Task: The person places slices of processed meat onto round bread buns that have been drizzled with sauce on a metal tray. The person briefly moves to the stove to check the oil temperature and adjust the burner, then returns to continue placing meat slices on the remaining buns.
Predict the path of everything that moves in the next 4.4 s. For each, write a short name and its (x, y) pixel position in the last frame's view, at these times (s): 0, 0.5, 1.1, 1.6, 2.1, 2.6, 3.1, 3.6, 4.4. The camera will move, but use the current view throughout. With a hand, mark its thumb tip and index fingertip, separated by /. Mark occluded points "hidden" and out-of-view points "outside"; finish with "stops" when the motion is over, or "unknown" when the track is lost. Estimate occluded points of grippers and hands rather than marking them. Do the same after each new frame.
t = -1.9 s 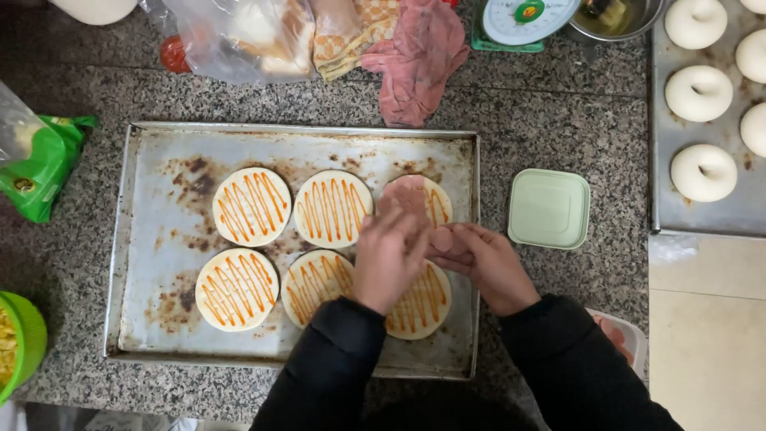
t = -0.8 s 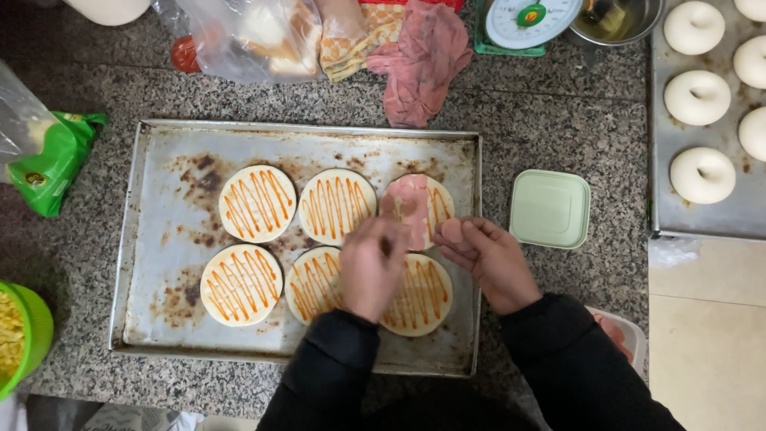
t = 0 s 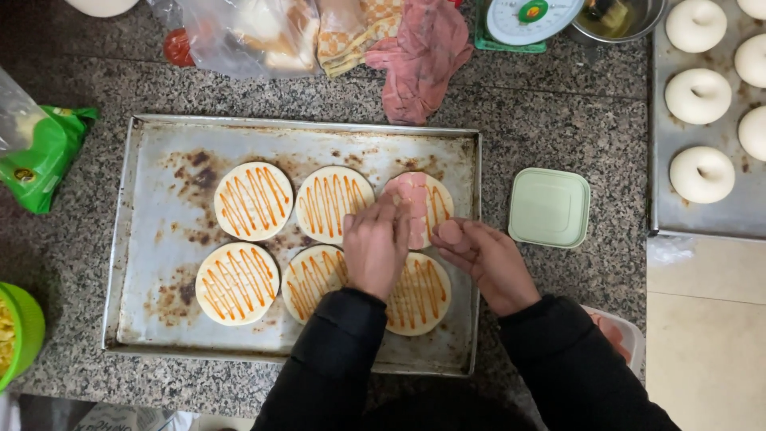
left hand: (411, 218)/(398, 212) (441, 243)/(438, 237) (434, 246)/(427, 234) (377, 208)/(374, 214) (393, 201)/(384, 204) (429, 237)/(432, 226) (379, 211)/(377, 211) (394, 213)/(385, 215) (438, 239)/(435, 218)
right hand: (465, 222)/(445, 221) (459, 225)/(439, 225) (449, 226)/(444, 224) (450, 226)/(444, 225) (446, 226)/(443, 221) (442, 234)/(435, 224) (450, 230)/(443, 226) stops

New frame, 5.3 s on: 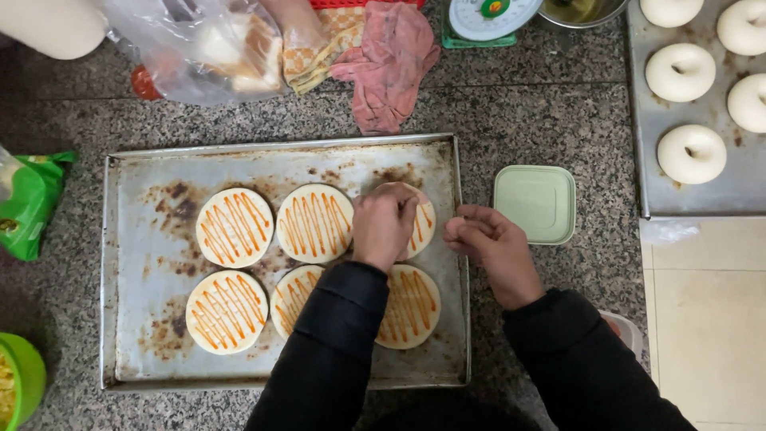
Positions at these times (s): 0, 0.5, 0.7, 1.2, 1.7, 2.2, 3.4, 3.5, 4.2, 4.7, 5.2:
left hand: (419, 199)/(418, 200) (409, 194)/(399, 196) (415, 198)/(406, 202) (439, 231)/(437, 235) (419, 209)/(415, 207) (422, 206)/(414, 210) (421, 216)/(418, 213) (428, 223)/(423, 225) (427, 218)/(418, 227) (401, 228)/(399, 231) (422, 233)/(411, 237)
right hand: (460, 227)/(456, 212) (460, 223)/(454, 216) (465, 221)/(452, 216) (453, 227)/(440, 231) (468, 224)/(464, 216) (471, 224)/(460, 218) (463, 237)/(468, 229) (471, 235)/(485, 228) (467, 229)/(464, 228) (469, 229)/(459, 230) (470, 226)/(457, 230)

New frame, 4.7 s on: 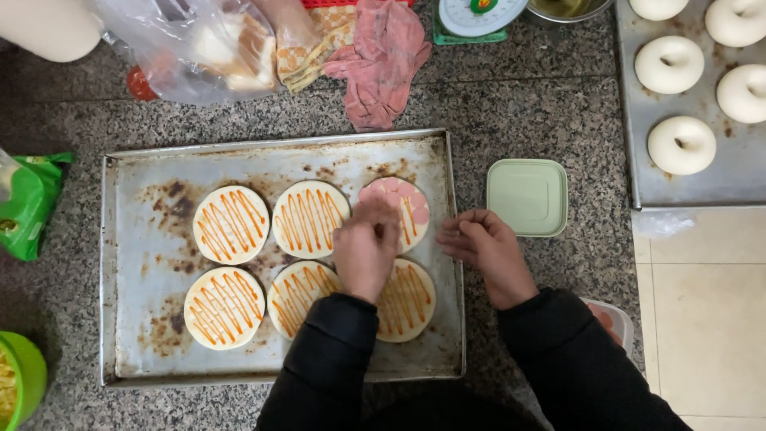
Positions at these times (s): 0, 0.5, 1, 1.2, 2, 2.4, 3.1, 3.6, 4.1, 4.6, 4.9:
small stack of pink meat slices: hidden hidden hidden hidden (591, 322) (598, 319) (475, 290) (456, 258) (459, 256) (443, 251) (439, 255)
left hand: (396, 224)/(394, 227) (417, 229)/(407, 233) (402, 231)/(387, 242) (412, 261)/(400, 270) (487, 324)/(478, 319) (486, 327)/(479, 323) (474, 298)/(469, 284) (383, 241)/(379, 249) (407, 237)/(398, 242) (440, 257)/(434, 243) (433, 257)/(427, 250)
right hand: (463, 223)/(453, 224) (464, 220)/(451, 225) (487, 221)/(474, 225) (571, 243)/(562, 243) (583, 353)/(595, 327) (596, 336)/(611, 330) (482, 290)/(468, 285) (462, 254)/(452, 245) (467, 248)/(456, 242) (457, 242)/(443, 240) (446, 246)/(435, 240)

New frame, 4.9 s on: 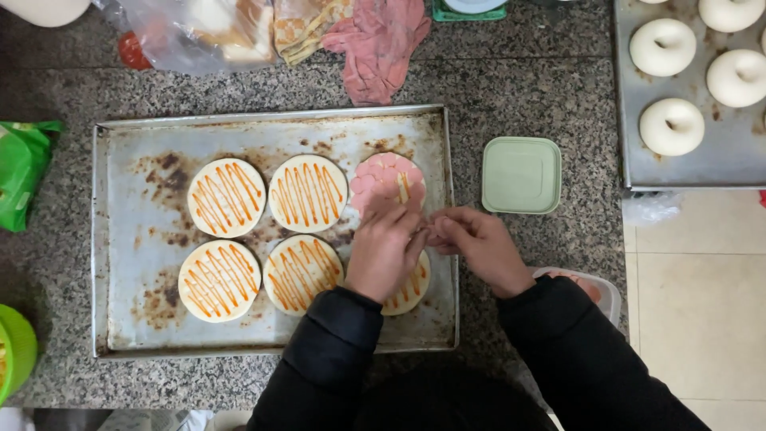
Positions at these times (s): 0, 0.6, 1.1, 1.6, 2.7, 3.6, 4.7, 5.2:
small stack of pink meat slices: (434, 231) (443, 215) (433, 204) (438, 209) (446, 208) (440, 215) (438, 210) hidden
left hand: (429, 232)/(423, 226) (416, 175)/(414, 176) (435, 200)/(427, 190) (398, 184)/(400, 183) (408, 179)/(394, 188) (395, 196)/(393, 194) (406, 190)/(400, 186) (414, 213)/(405, 215)
right hand: (442, 221)/(431, 217) (449, 204)/(444, 204) (442, 197)/(434, 200) (444, 200)/(435, 199) (445, 201)/(439, 191) (440, 211)/(432, 203) (456, 198)/(440, 196) (448, 201)/(432, 197)

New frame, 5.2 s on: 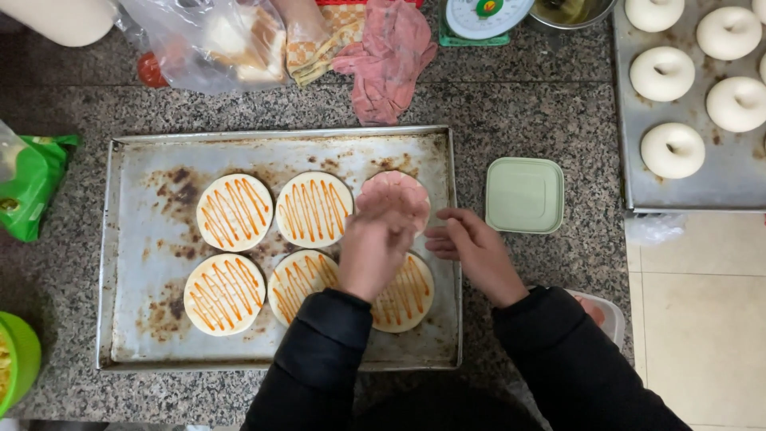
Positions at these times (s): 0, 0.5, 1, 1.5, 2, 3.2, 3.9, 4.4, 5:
left hand: (418, 231)/(409, 233) (408, 219)/(400, 221) (401, 219)/(394, 219) (373, 261)/(368, 252) (482, 341)/(466, 316) (494, 426)/(486, 399) (475, 395)/(469, 371) (454, 383)/(451, 363) (440, 380)/(438, 361)
right hand: (452, 221)/(436, 216) (446, 227)/(436, 223) (445, 227)/(435, 224) (534, 252)/(517, 243) (669, 350)/(660, 339) (550, 320)/(541, 314) (519, 332)/(516, 317) (560, 316)/(563, 300) (557, 325)/(570, 319)

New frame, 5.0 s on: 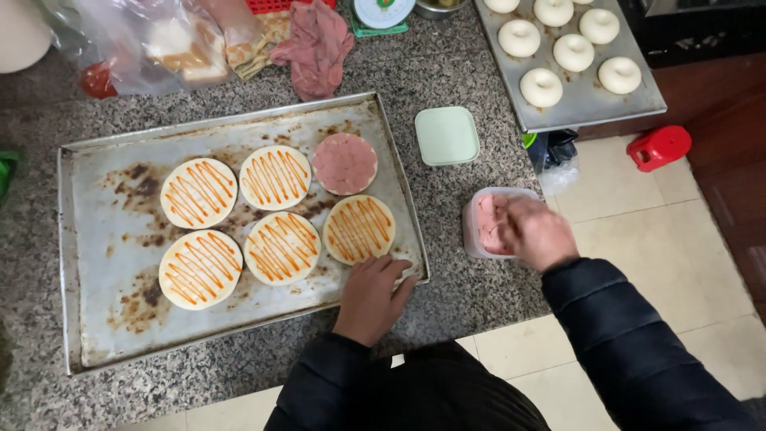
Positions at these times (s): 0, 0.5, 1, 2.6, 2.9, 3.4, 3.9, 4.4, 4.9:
left hand: (414, 275)/(409, 267) (526, 242)/(522, 235) outside outside outside outside outside outside outside
right hand: (497, 228)/(505, 221) (582, 192)/(575, 213) outside (756, 314)/(755, 276) outside outside outside outside outside

